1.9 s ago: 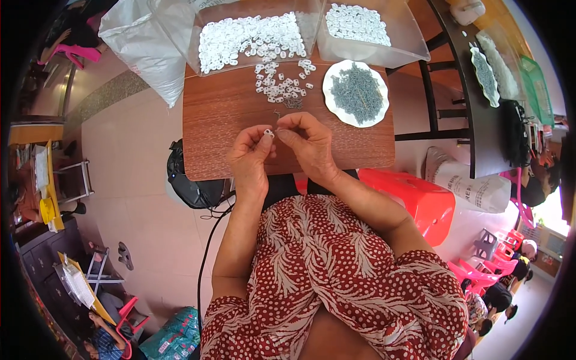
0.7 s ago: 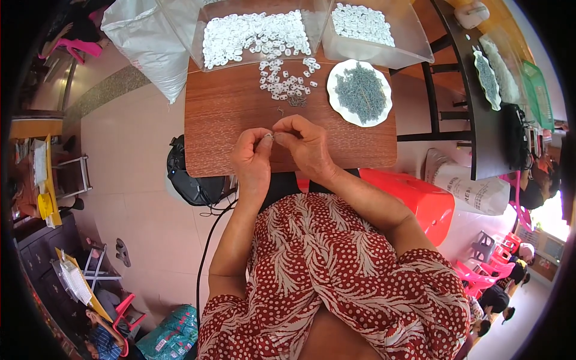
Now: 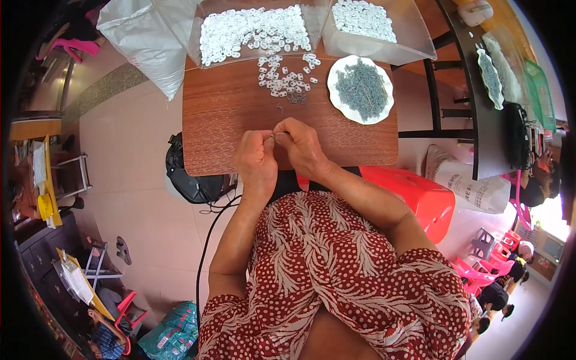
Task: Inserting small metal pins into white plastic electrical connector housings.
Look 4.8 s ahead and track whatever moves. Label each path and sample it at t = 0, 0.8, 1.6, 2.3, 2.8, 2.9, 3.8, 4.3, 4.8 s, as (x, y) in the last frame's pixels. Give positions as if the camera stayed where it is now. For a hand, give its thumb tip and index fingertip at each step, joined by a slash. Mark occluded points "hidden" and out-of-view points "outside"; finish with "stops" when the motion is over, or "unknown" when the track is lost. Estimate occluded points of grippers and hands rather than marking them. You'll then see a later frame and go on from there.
white plastic connector housing: (271, 137) (269, 130) (260, 128) (258, 116) (258, 120) (259, 121) (262, 133) (255, 133) (261, 135)
small metal pin: (274, 135) (271, 128) (262, 128) (261, 116) (260, 121) (261, 123) (265, 133) (258, 132) (263, 134)
white plastic connector housing: hidden hidden hidden (270, 93) (267, 114) (268, 116) (274, 121) (275, 129) (272, 128)
left hand: (270, 139)/(270, 136) (267, 131)/(269, 128) (257, 126)/(259, 125) (256, 115)/(258, 114) (254, 119)/(256, 116) (254, 120)/(256, 117) (258, 130)/(261, 128) (252, 131)/(255, 129) (257, 134)/(259, 131)
right hand: (280, 134)/(280, 132) (274, 128)/(278, 129) (287, 52)/(282, 49) (272, 95)/(276, 92) (272, 117)/(272, 110) (273, 120)/(272, 110) (278, 123)/(276, 118) (280, 127)/(279, 122) (279, 130)/(278, 124)

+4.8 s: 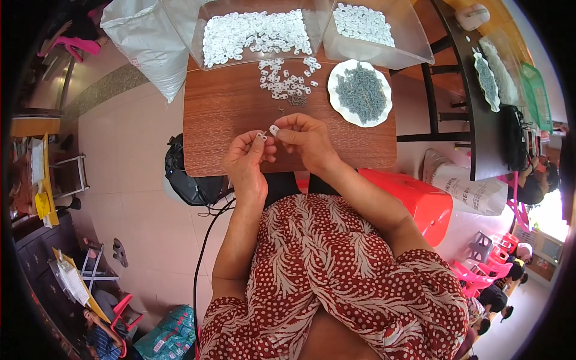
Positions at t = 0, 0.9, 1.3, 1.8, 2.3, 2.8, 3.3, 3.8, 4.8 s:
right hand: (280, 131)/(279, 126) (277, 130)/(276, 127) (278, 133)/(276, 129) (277, 138)/(274, 132) (276, 144)/(273, 127) (277, 140)/(274, 123) (278, 141)/(273, 127) (277, 139)/(272, 123) (278, 135)/(272, 129)

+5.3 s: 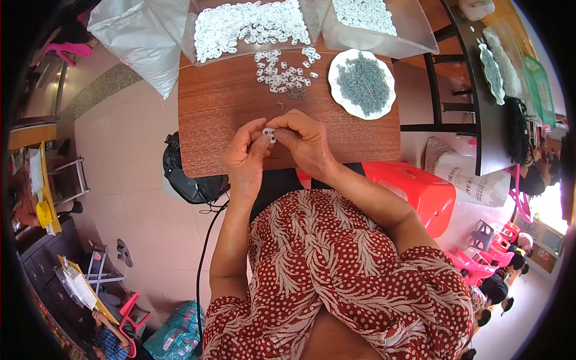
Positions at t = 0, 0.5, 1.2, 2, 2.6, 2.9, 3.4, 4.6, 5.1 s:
white plastic connector housing: (272, 139) (268, 134) (262, 135) (257, 137) (256, 142) (279, 131) (384, 14) hidden hidden
white plastic connector housing: (268, 132) (265, 128) (261, 133) (256, 135) (256, 141) (279, 130) (384, 13) hidden hidden
white plastic connector housing: hidden hidden hidden hidden hidden hidden hidden (253, 122) (268, 123)
left hand: (268, 135)/(263, 120) (259, 129)/(257, 117) (253, 136)/(255, 129) (247, 141)/(249, 129) (246, 145)/(250, 134) (260, 130)/(265, 124) (256, 86)/(255, 79) (254, 124)/(251, 121) (267, 123)/(267, 121)
right hand: (278, 132)/(272, 127) (270, 140)/(266, 122) (268, 141)/(264, 128) (262, 142)/(263, 127) (261, 145)/(263, 133) (283, 131)/(283, 123) (381, 22)/(383, 16) (282, 110)/(287, 108) (283, 122)/(282, 118)

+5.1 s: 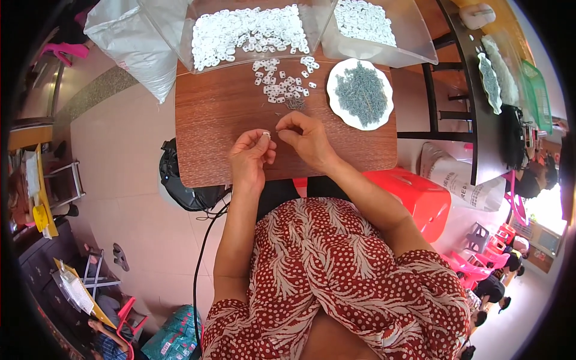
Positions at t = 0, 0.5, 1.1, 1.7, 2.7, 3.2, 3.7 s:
white plastic connector housing: (266, 134) (270, 139) (267, 142) (268, 145) (227, 139) (237, 136) (246, 135)
small metal pin: (276, 132) (277, 138) (272, 143) (271, 144) (251, 136) (240, 133) (248, 133)
left hand: (265, 134)/(265, 132) (271, 138)/(270, 134) (267, 142)/(268, 141) (269, 146)/(270, 144) (226, 139)/(226, 137) (237, 136)/(237, 133) (247, 135)/(248, 133)
right hand: (282, 133)/(281, 130) (282, 140)/(280, 134) (276, 143)/(276, 135) (274, 145)/(274, 138) (230, 96)/(226, 91) (246, 132)/(243, 124) (252, 131)/(255, 129)

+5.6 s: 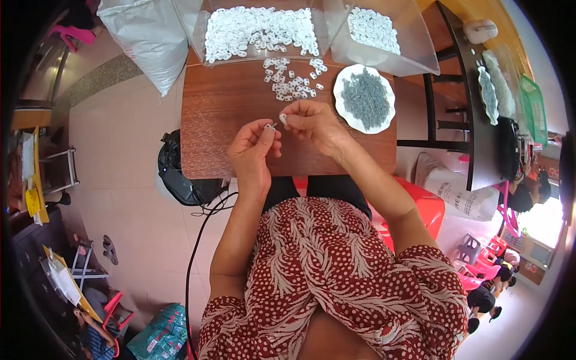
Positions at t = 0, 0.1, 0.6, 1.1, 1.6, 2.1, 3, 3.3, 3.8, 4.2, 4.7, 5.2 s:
white plastic connector housing: (269, 127) (271, 132) (273, 140) (273, 140) (274, 140) stops
small metal pin: (275, 126) (276, 131) (276, 138) hidden hidden hidden hidden hidden hidden hidden hidden hidden
white plastic connector housing: (284, 119) (283, 124) (279, 131) (277, 130) (277, 133) (276, 135) (275, 134) (274, 134) (279, 136) (280, 134) (281, 142) (277, 140)
left hand: (269, 127)/(270, 122) (271, 132)/(271, 129) (273, 139)/(273, 137) (273, 140)/(273, 138) (274, 139)/(275, 139) (275, 141)/(276, 133) (274, 138)/(271, 126) (269, 138)/(267, 126) (272, 140)/(272, 129) (273, 137)/(273, 126) (272, 144)/(274, 136) (267, 145)/(270, 134)
right hand: (286, 117)/(284, 115) (287, 123)/(283, 121) (284, 132)/(278, 127) (282, 132)/(279, 125) (283, 136)/(281, 129) (283, 137)/(281, 131) (283, 141)/(279, 129) (281, 144)/(279, 130) (283, 145)/(283, 131) (283, 145)/(283, 128) (282, 151)/(284, 133) (281, 148)/(281, 134)

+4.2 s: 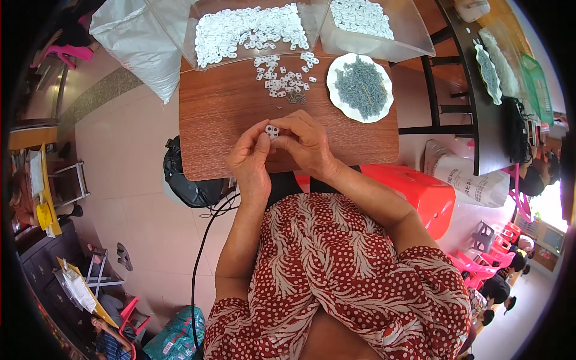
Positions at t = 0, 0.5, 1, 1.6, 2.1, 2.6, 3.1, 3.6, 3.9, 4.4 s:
white plastic connector housing: (273, 135) (273, 140) (269, 138) (264, 141) (265, 139) (268, 134) (367, 38) hidden hidden hidden
white plastic connector housing: (272, 130) (272, 137) (268, 135) (264, 139) (265, 138) (268, 134) (367, 38) hidden hidden hidden
left hand: (265, 133)/(265, 122) (263, 140)/(266, 132) (258, 141)/(261, 130) (255, 144)/(261, 131) (256, 140)/(261, 133) (257, 135)/(265, 126) (200, 92)/(196, 87) (206, 80)/(204, 73) (210, 78)/(206, 75) (210, 75)/(207, 76)
right hand: (276, 140)/(274, 123) (275, 145)/(274, 128) (274, 143)/(271, 129) (269, 145)/(269, 133) (268, 142)/(270, 131) (271, 137)/(273, 129) (369, 43)/(369, 38) (387, 24)/(390, 20) (384, 28)/(385, 24) (389, 36)/(389, 27)

